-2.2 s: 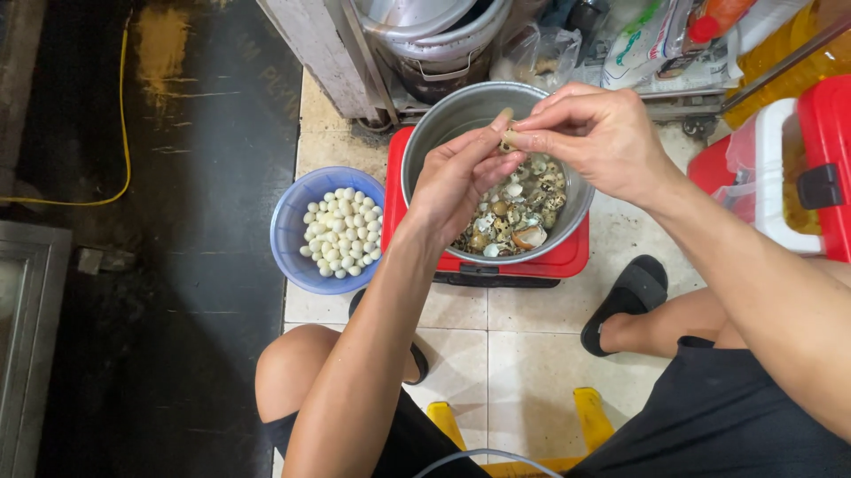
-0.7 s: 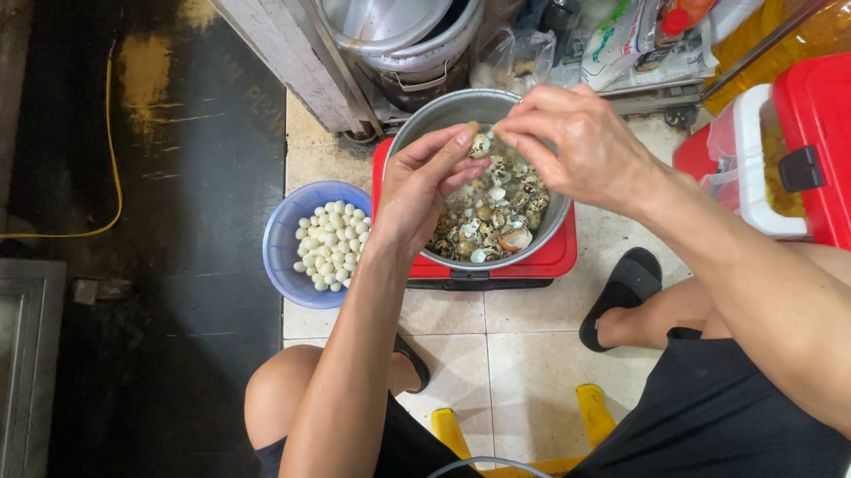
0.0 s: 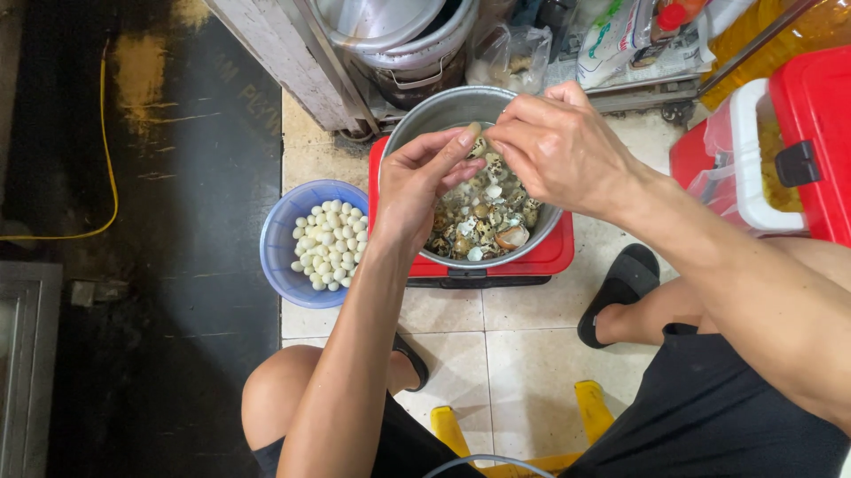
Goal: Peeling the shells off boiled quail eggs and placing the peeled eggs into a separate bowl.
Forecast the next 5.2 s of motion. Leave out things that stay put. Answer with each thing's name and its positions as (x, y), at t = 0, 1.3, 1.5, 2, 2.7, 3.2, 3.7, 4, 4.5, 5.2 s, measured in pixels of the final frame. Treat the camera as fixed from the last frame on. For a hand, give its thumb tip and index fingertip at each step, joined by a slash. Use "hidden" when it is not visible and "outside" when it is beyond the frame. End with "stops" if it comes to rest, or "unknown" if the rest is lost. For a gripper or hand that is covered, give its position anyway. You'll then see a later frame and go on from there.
left hand: (459, 139)/(468, 131) (462, 146)/(474, 136) (459, 145)/(466, 129) (466, 152)/(467, 133) (463, 152)/(464, 128) (450, 145)/(461, 125) (480, 161)/(469, 133) stops

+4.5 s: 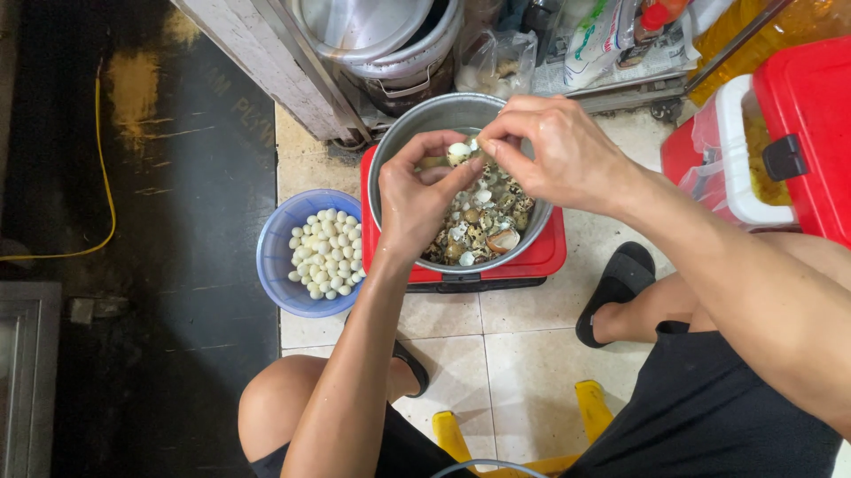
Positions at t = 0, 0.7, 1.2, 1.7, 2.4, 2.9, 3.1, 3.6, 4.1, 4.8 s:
quail egg: (459, 154) (458, 157) (456, 155) (457, 155) (444, 150) (452, 157) (454, 156) (452, 151) (439, 152) (413, 129)
left hand: (475, 164)/(463, 142) (474, 163)/(462, 140) (475, 164)/(463, 138) (473, 162)/(460, 140) (467, 161)/(456, 127) (470, 161)/(459, 143) (470, 163)/(458, 143) (468, 165)/(453, 131) (458, 160)/(448, 130) (414, 138)/(412, 103)
right hand: (490, 150)/(490, 144) (479, 160)/(476, 146) (489, 151)/(489, 146) (483, 157)/(475, 147) (484, 148)/(484, 139) (478, 164)/(471, 148) (482, 162)/(473, 151) (486, 151)/(481, 142) (491, 147)/(487, 138) (505, 146)/(505, 135)

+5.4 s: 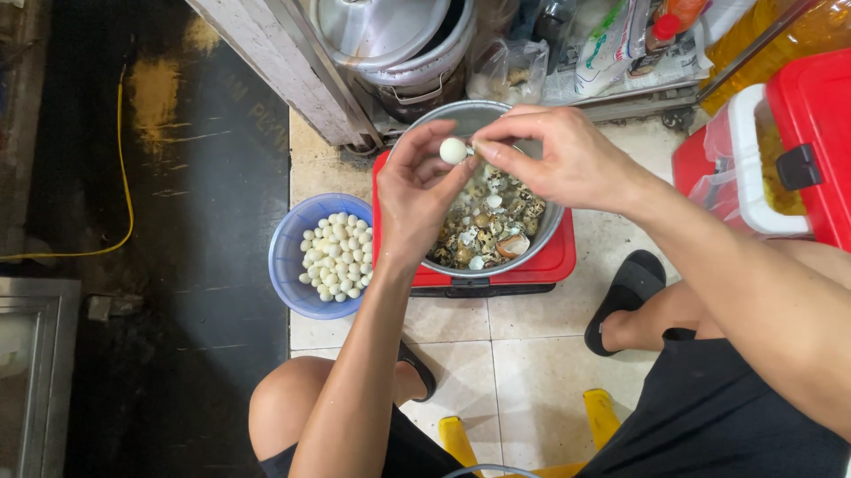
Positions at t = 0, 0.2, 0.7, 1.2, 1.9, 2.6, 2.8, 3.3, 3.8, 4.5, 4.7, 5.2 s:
quail egg: (453, 150) (459, 154) (461, 159) (449, 155) (449, 156) (440, 163) (439, 189) hidden hidden hidden hidden hidden
quail egg: hidden hidden hidden hidden hidden hidden hidden hidden hidden (491, 152) (501, 134) (480, 128)
left hand: (473, 161)/(454, 122) (474, 164)/(463, 133) (476, 168)/(469, 143) (466, 168)/(457, 129) (467, 166)/(456, 138) (427, 153)/(439, 134) (450, 192)/(447, 174) (418, 209)/(415, 208) (387, 225)/(383, 224) (440, 137)/(439, 131) (485, 125)/(507, 132) (461, 114)/(484, 120)
right hand: (487, 154)/(477, 141) (482, 158)/(477, 146) (491, 163)/(487, 152) (486, 162)/(481, 143) (499, 151)/(495, 143) (530, 121)/(519, 124) (504, 177)/(511, 174) (563, 202)/(555, 191) (541, 140)/(535, 125) (494, 161)/(495, 141) (504, 146)/(501, 119) (496, 113)/(490, 107)

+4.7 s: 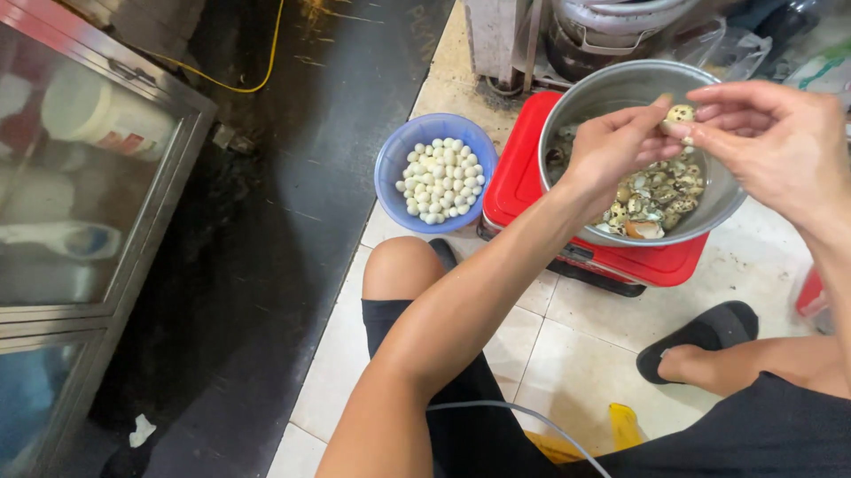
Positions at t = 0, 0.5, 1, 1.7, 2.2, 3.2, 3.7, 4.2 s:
quail egg: (679, 117) (671, 100) (660, 89) (660, 95) (664, 93) (666, 97) stops
left hand: (662, 101)/(677, 118) (658, 77)/(673, 93) (649, 67)/(648, 91) (646, 78)/(662, 76) (653, 78)/(659, 77) (642, 88)/(652, 80) (654, 92)/(659, 83) (650, 97)/(668, 80)
right hand: (687, 128)/(697, 98) (704, 88)/(697, 79) (700, 96)/(696, 78) (721, 86)/(716, 75) (701, 109)/(694, 91) (707, 107)/(698, 91) (700, 109)/(695, 99) (711, 103)/(708, 94)

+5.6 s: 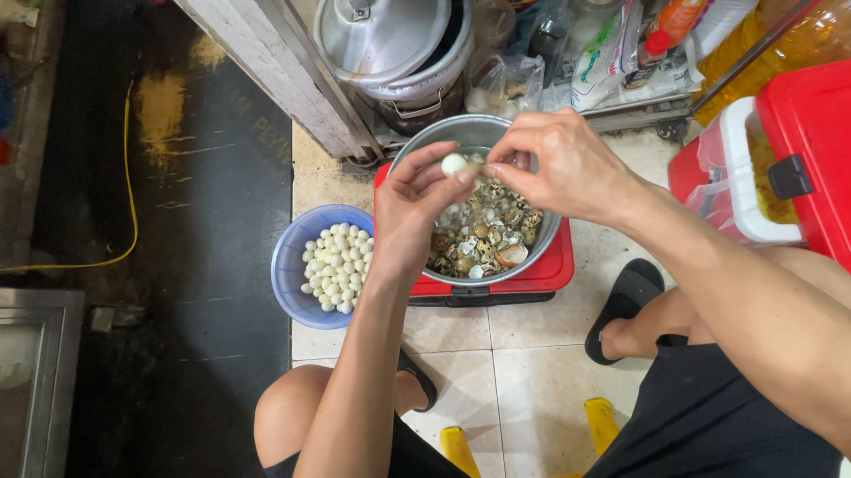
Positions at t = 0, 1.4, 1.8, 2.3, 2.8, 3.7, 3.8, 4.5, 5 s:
quail egg: (455, 166) (446, 167) (448, 171) (444, 172) (436, 163) (453, 176) (454, 174) (433, 164) (435, 170)
left hand: (465, 177)/(454, 145) (462, 180)/(450, 138) (464, 183)/(455, 154) (464, 183)/(452, 157) (450, 175)/(436, 133) (471, 181)/(462, 161) (471, 181)/(461, 158) (422, 157)/(430, 130) (434, 166)/(436, 134)
right hand: (495, 173)/(498, 164) (497, 160)/(491, 153) (503, 161)/(498, 153) (509, 159)/(505, 150) (500, 175)/(493, 162) (483, 178)/(477, 169) (484, 176)/(480, 167) (501, 145)/(497, 135) (490, 159)/(491, 145)

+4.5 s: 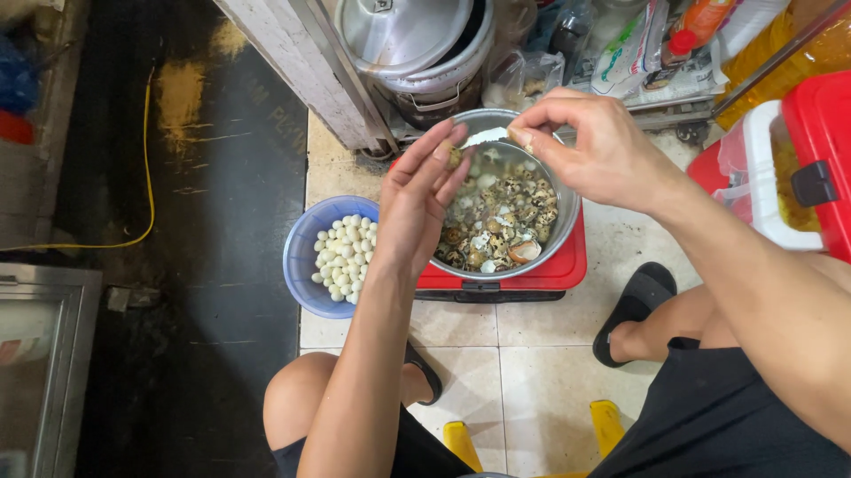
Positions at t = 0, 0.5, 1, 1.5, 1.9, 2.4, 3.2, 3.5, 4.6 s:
quail egg: (451, 157) (452, 163) (465, 164) (472, 168) (447, 174) hidden hidden hidden hidden
left hand: (440, 149)/(449, 123) (452, 158)/(454, 126) (470, 161)/(469, 136) (462, 156)/(465, 132) (432, 156)/(457, 150) (342, 238)/(358, 243) (471, 167)/(491, 179) (486, 170)/(499, 175) (455, 161)/(470, 153)
right hand: (521, 138)/(517, 128) (509, 153)/(510, 139) (485, 184)/(486, 165) (497, 172)/(490, 162) (508, 146)/(494, 146) (496, 200)/(493, 194) (486, 179)/(487, 163) (505, 184)/(508, 166) (497, 170)/(487, 160)

